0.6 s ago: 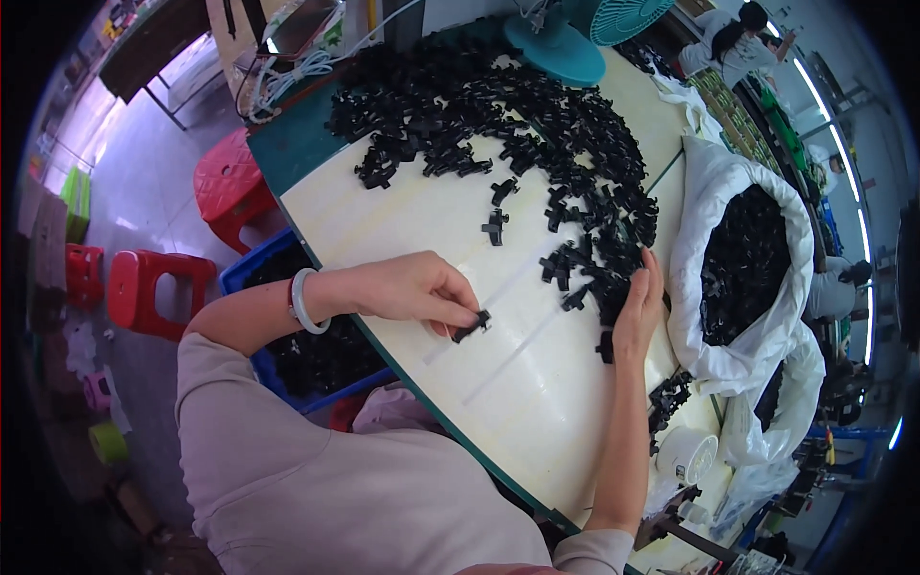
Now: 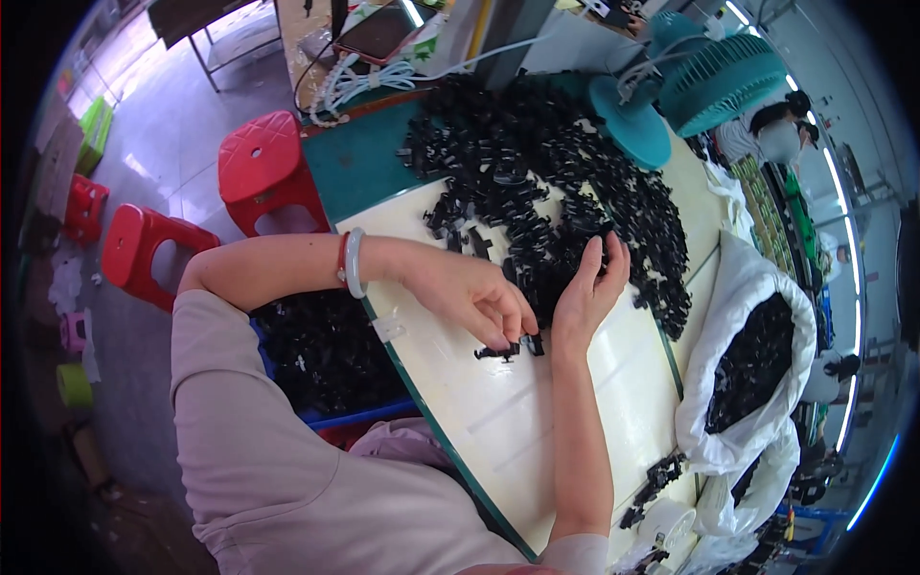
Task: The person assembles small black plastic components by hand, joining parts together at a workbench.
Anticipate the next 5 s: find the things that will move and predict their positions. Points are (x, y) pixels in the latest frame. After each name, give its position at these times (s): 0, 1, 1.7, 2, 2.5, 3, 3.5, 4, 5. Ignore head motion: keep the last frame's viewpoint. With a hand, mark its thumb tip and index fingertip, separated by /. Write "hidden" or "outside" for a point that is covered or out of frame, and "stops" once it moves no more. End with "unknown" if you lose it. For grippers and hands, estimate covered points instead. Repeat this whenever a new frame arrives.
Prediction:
small black plastic clip: (496, 351) (502, 255) (516, 235) (590, 64) (566, 61) (579, 64) (572, 90) hidden hidden
pile of black plastic parts: (539, 187) (543, 167) (552, 173) (551, 177) (569, 189) stops
left hand: (498, 348)/(499, 353) (506, 254)/(503, 258) (525, 223)/(523, 223) (588, 64)/(577, 61) (568, 64)/(555, 63) (576, 65)/(562, 63) (580, 79)/(572, 86) (602, 103)/(590, 106) (560, 152)/(556, 151)
right hand: (597, 243)/(608, 236) (502, 248)/(579, 200) (680, 281)/(706, 280) (686, 294)/(706, 294) (699, 301)/(702, 294) (702, 302)/(700, 294) (702, 297)/(699, 290) (700, 296)/(699, 290) (661, 335)/(677, 329)

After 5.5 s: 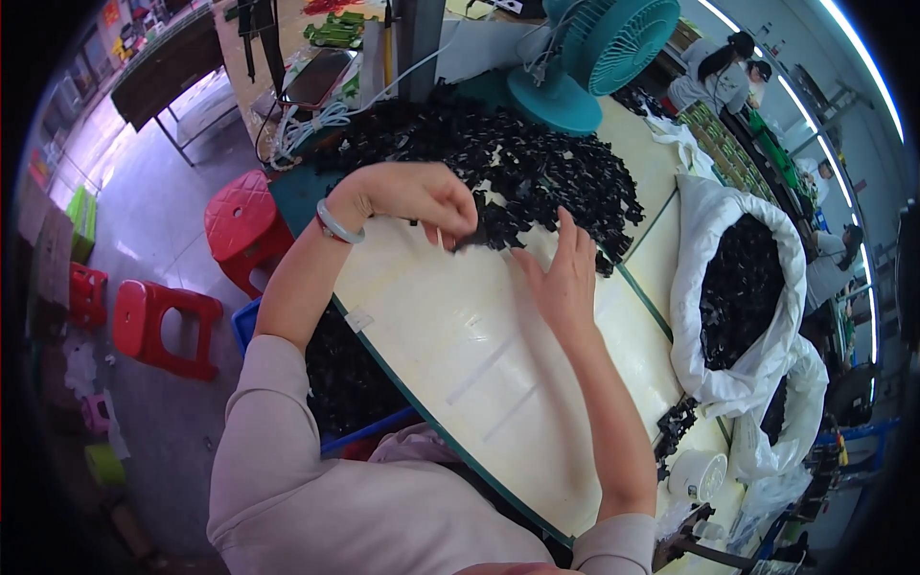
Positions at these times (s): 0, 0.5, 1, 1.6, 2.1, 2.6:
small black plastic clip: (464, 240) (471, 284) (530, 282) (512, 194) (457, 165) hidden
left hand: (468, 225)/(467, 232) (476, 279)/(470, 285) (524, 279)/(526, 286) (507, 186)/(520, 189) (454, 156)/(451, 155) (445, 162)/(443, 162)
right hand: (522, 264)/(560, 215) (616, 264)/(657, 237) (581, 197)/(591, 198) (583, 116)/(549, 133) (532, 294)/(591, 212) (530, 265)/(595, 211)

